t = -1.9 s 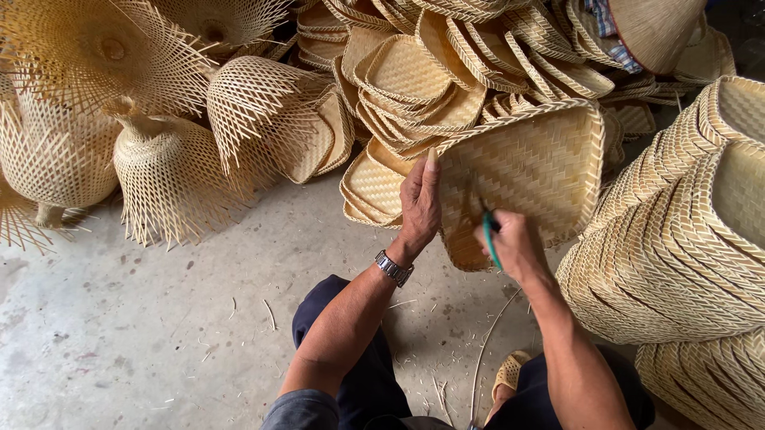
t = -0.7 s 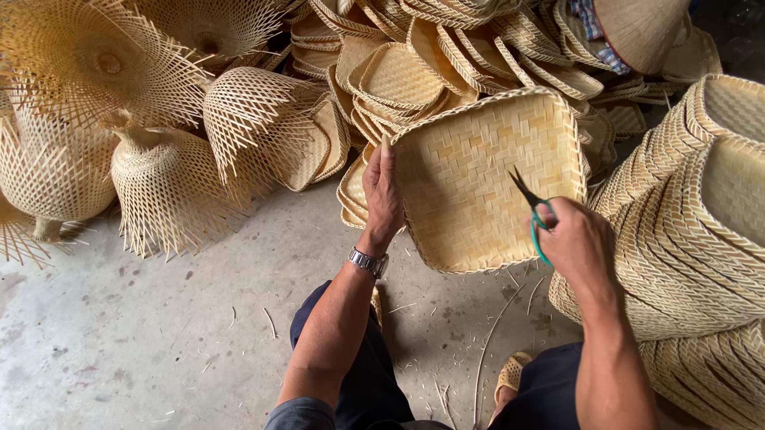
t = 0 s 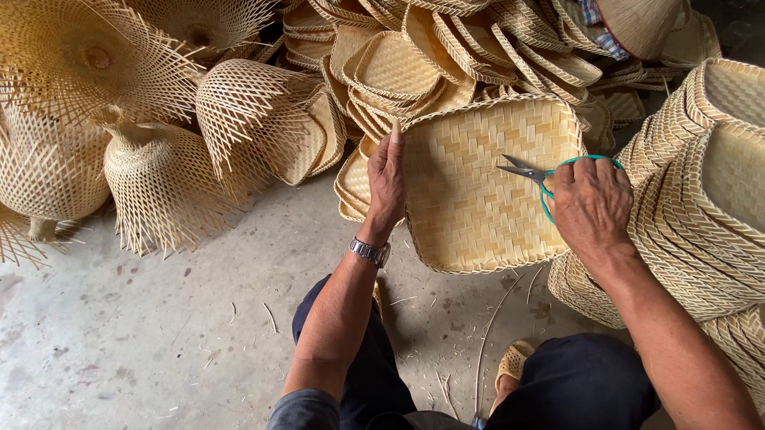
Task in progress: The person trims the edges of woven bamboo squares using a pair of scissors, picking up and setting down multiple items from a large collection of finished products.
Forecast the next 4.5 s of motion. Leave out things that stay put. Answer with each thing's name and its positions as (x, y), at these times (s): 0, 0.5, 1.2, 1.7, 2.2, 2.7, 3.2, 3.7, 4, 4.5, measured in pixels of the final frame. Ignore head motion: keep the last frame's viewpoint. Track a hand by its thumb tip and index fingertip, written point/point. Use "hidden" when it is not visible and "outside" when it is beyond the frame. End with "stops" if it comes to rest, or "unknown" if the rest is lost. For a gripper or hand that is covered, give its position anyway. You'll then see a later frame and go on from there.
scissors with teal handles: (541, 178) (541, 180) (539, 183) (531, 196) (521, 193) (518, 190) (548, 189) (605, 192) (602, 194) (615, 190)
square woven bamboo tray: (490, 183) (491, 189) (490, 192) (486, 179) (489, 177) (486, 173) (470, 147) (477, 149) stops
left hand: (395, 137)/(411, 130) (397, 135)/(414, 130) (398, 134)/(413, 130) (390, 135)/(405, 127) (392, 135)/(407, 128) (390, 136)/(405, 127) (363, 135)/(383, 134) (361, 135)/(383, 148) (362, 136)/(384, 146) (361, 137)/(383, 142)
right hand: (554, 195)/(571, 180) (550, 197)/(570, 182) (554, 188)/(573, 192) (540, 218)/(561, 199) (526, 204)/(547, 202) (523, 203)/(545, 197) (535, 192)/(563, 192) (589, 208)/(610, 210) (586, 207)/(606, 212) (595, 195)/(604, 213)

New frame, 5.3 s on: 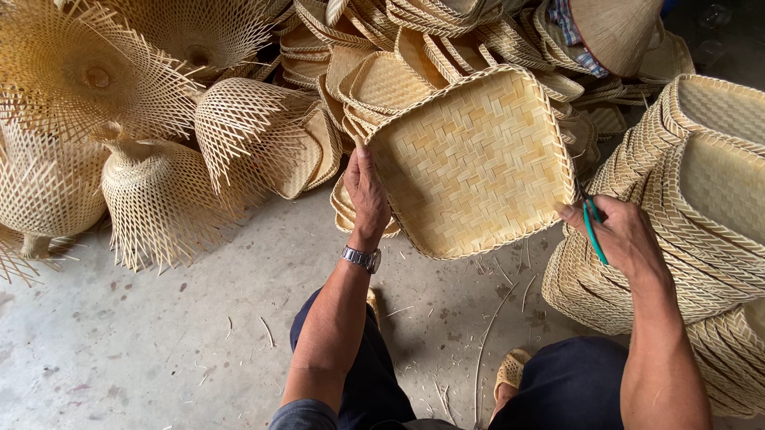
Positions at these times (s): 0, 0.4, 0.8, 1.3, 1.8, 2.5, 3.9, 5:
scissors with teal handles: (586, 205) (585, 203) (598, 209) (651, 194) (600, 217) (616, 198) (633, 212) (614, 216)
square woven bamboo tray: (470, 161) (469, 162) (472, 159) (527, 159) (490, 231) (500, 185) (500, 175) (506, 177)
left hand: (360, 148)/(383, 143) (359, 147)/(381, 155) (361, 154)/(383, 155) (386, 148)/(382, 129) (389, 156)/(401, 136) (417, 165)/(425, 155) (420, 183)/(426, 167) (427, 185)/(432, 172)
right hand: (563, 211)/(590, 234) (559, 214)/(590, 236) (581, 205)/(576, 219) (615, 195)/(619, 187) (571, 219)/(582, 227) (588, 197)/(588, 201) (636, 219)/(602, 223) (613, 219)/(596, 241)

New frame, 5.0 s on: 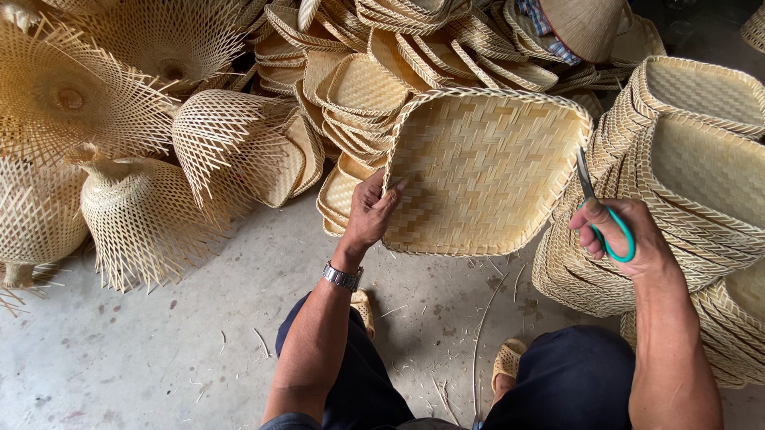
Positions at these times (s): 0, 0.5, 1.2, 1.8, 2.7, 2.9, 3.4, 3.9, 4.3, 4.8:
scissors with teal handles: (592, 203) (591, 214) (592, 214) (574, 227) (555, 217) (556, 213) (567, 210) (562, 204) (559, 205) (587, 210)
square woven bamboo tray: (483, 171) (483, 175) (483, 175) (470, 156) (483, 155) (494, 157) (491, 149) (480, 142) (477, 143) (431, 125)
left hand: (404, 185)/(409, 171) (402, 187)/(407, 177) (401, 185)/(408, 175) (391, 176)/(393, 158) (400, 182)/(403, 164) (411, 189)/(413, 175) (403, 191)/(407, 170) (388, 195)/(388, 169) (388, 198)/(389, 175) (363, 176)/(364, 157)
right hand: (590, 206)/(577, 228) (593, 222)/(573, 237) (601, 221)/(576, 239) (574, 240)/(549, 248) (565, 221)/(532, 242) (565, 221)/(531, 236) (580, 220)/(543, 234) (575, 215)/(541, 229) (556, 215)/(542, 231) (572, 218)/(555, 216)

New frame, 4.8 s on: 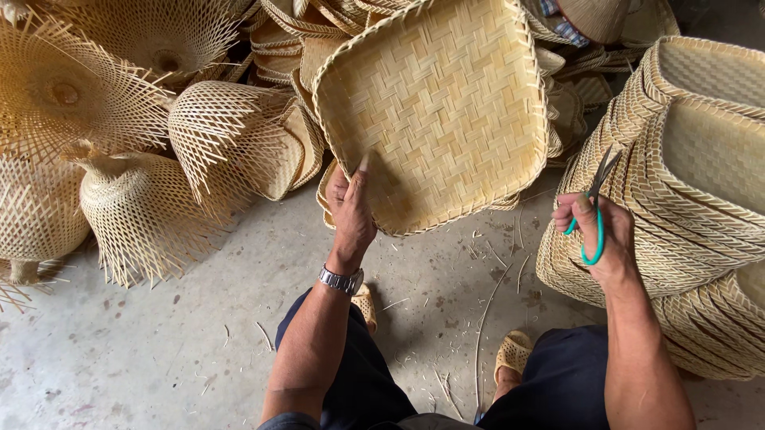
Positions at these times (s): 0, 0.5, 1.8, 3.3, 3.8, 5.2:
scissors with teal handles: (594, 195) (554, 183) (598, 174) (629, 140) (632, 161) (619, 187)
square woven bamboo tray: (430, 110) (466, 127) (448, 113) (486, 113) (508, 115) (502, 124)
left hand: (362, 166)/(362, 146) (387, 179)/(387, 157) (375, 164)/(376, 140) (393, 154)/(395, 147) (470, 225)/(479, 186) (387, 166)/(401, 155)
right hand: (578, 203)/(561, 202) (528, 191)/(556, 215) (571, 172)/(571, 174) (594, 143)/(593, 155) (600, 159)/(602, 167) (597, 182)/(594, 187)

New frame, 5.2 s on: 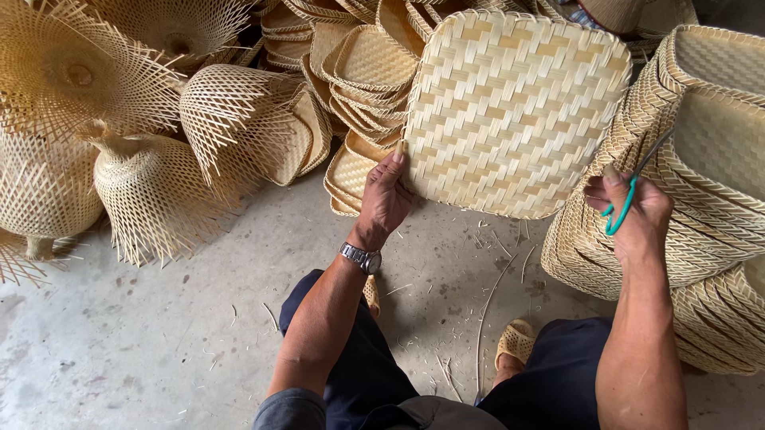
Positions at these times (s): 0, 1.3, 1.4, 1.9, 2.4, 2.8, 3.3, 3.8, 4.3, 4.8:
scissors with teal handles: (633, 180) (636, 192) (648, 191) outside outside outside outside (676, 325) (536, 306) (530, 305)
square woven bamboo tray: (514, 115) (537, 125) (548, 117) outside outside outside outside stops
square woven bamboo tray: (353, 176) (353, 176) (353, 176) (353, 176) (353, 176) (353, 176) (353, 176) (353, 176) (353, 176) (343, 102)
left hand: (397, 155)/(411, 144) (480, 235)/(510, 211) (477, 232)/(515, 217) (471, 220)/(490, 190) (442, 248)/(451, 229) (415, 263)/(419, 245) (431, 259)/(439, 238) (415, 237)/(411, 220) (350, 203)/(341, 220) (350, 197)/(348, 210)
right hand: (611, 175)/(607, 180) (611, 188)/(610, 198) (623, 186)/(620, 201) outside outside outside outside (637, 325)/(657, 307) (534, 314)/(541, 292) unknown

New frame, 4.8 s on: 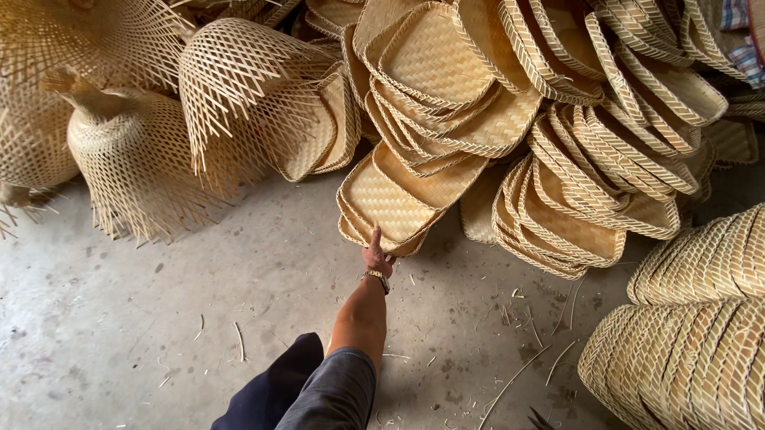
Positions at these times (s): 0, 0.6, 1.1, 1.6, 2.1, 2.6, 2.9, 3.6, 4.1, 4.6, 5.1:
scissors with teal handles: outside (552, 425) outside outside outside outside outside outside outside outside (699, 416)
square woven bamboo tray: (386, 201) (423, 258) (436, 374) (433, 380) (428, 378) (417, 394) (425, 393) (604, 307) (626, 260) (602, 276) (608, 292)
small stack of woven bamboo trays: (382, 227) (415, 280) (427, 408) (423, 426) outside outside stops
left hand: (377, 223)/(372, 232) (403, 293)/(395, 290) (387, 375)/(382, 363) (398, 383)/(387, 370) (407, 385)/(391, 367) outside/(414, 410) outside/(430, 422) (508, 423)/(527, 403) (436, 300)/(391, 216) (582, 411)/(602, 365) (612, 409)/(602, 341)

